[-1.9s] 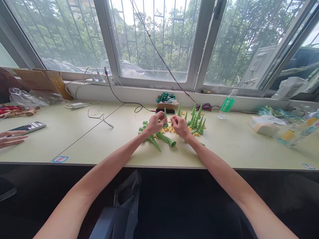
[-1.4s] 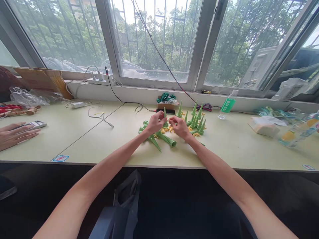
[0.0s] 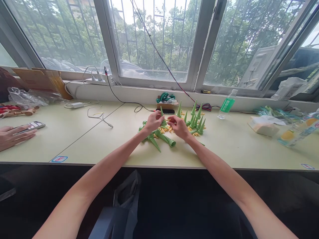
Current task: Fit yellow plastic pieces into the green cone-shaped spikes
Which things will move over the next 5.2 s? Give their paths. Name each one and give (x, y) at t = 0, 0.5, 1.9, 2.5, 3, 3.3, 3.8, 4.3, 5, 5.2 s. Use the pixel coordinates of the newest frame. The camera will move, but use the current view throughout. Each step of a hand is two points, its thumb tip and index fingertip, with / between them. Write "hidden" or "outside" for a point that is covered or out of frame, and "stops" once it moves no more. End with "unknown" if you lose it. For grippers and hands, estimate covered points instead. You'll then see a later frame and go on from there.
green cone-shaped spike: (162, 116) (165, 117) (169, 119) (169, 119) (170, 123) (169, 123) (169, 123) stops
left hand: (166, 117)/(164, 118) (168, 120)/(165, 120) (171, 123)/(171, 120) (171, 117)/(168, 120) (171, 121)/(169, 117) (172, 122)/(170, 119) (172, 123)/(171, 119) (172, 123)/(171, 117) (168, 112)/(165, 121) (169, 113)/(167, 123)
right hand: (168, 122)/(167, 120) (168, 121)/(170, 126) (173, 116)/(176, 124) stops

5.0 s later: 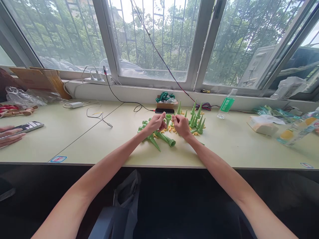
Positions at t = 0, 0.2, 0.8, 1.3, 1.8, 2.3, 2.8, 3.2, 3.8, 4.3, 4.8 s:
left hand: (167, 111)/(165, 121) (169, 113)/(166, 122) (170, 117)/(172, 119) (171, 123)/(171, 110) (172, 123)/(173, 117) (168, 112)/(168, 119) (169, 114)/(167, 122) (169, 114)/(167, 121) (172, 123)/(169, 120) (172, 121)/(169, 115) (166, 110)/(163, 127)

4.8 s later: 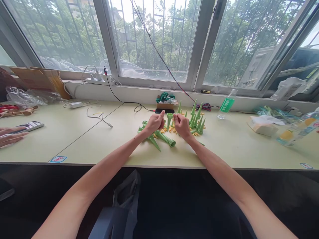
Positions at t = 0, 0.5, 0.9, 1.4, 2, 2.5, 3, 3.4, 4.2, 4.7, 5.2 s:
left hand: (166, 110)/(163, 127) (166, 110)/(166, 128) (169, 114)/(167, 126) (172, 121)/(171, 122) (173, 120)/(171, 118) (170, 114)/(168, 119) (173, 122)/(168, 116) (172, 124)/(168, 115) (166, 111)/(167, 118) (167, 112)/(168, 116) (167, 112)/(170, 120)

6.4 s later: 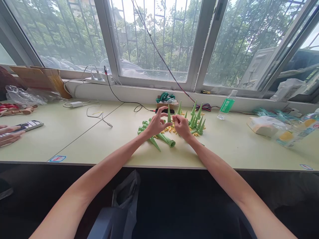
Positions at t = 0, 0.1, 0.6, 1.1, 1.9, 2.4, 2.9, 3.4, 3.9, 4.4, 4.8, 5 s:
green cone-shaped spike: (169, 116) (169, 116) (169, 117) (169, 117) (170, 119) (169, 120) (170, 123) (170, 119) (168, 121) (169, 120) (171, 121) (170, 117)
left hand: (173, 124)/(169, 108) (173, 124)/(169, 110) (171, 123)/(170, 113) (170, 123)/(171, 114) (170, 118)/(168, 117) (172, 116)/(168, 128) (174, 123)/(169, 125) (171, 116)/(168, 122) (166, 110)/(169, 121) (168, 111)/(170, 121) (173, 120)/(169, 112) (173, 124)/(169, 109)

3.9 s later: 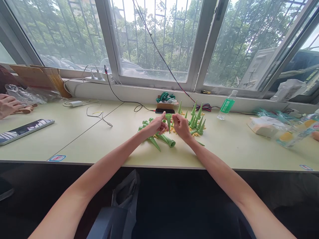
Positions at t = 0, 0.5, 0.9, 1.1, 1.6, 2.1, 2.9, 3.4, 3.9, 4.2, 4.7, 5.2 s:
left hand: (167, 110)/(169, 121) (168, 111)/(170, 121) (173, 120)/(169, 112) (173, 124)/(169, 109) (172, 125)/(174, 111) (168, 112)/(167, 112) (171, 116)/(168, 118) (172, 121)/(169, 113) (169, 112)/(168, 121) (169, 112)/(169, 123) (169, 113)/(168, 121) (172, 118)/(169, 116)

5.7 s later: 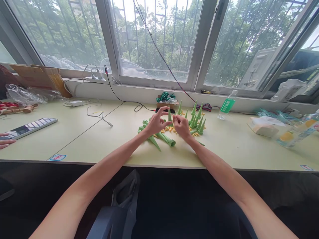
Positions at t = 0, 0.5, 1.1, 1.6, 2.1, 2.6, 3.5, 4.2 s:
green cone-shaped spike: (169, 116) (170, 114) (171, 117) (170, 119) (171, 120) (171, 122) (170, 121) (170, 119)
left hand: (173, 123)/(170, 109) (174, 122)/(172, 120) (174, 122)/(173, 118) (171, 114)/(170, 119) (174, 122)/(171, 116) (174, 122)/(171, 114) (166, 109)/(169, 127) (170, 113)/(170, 117)

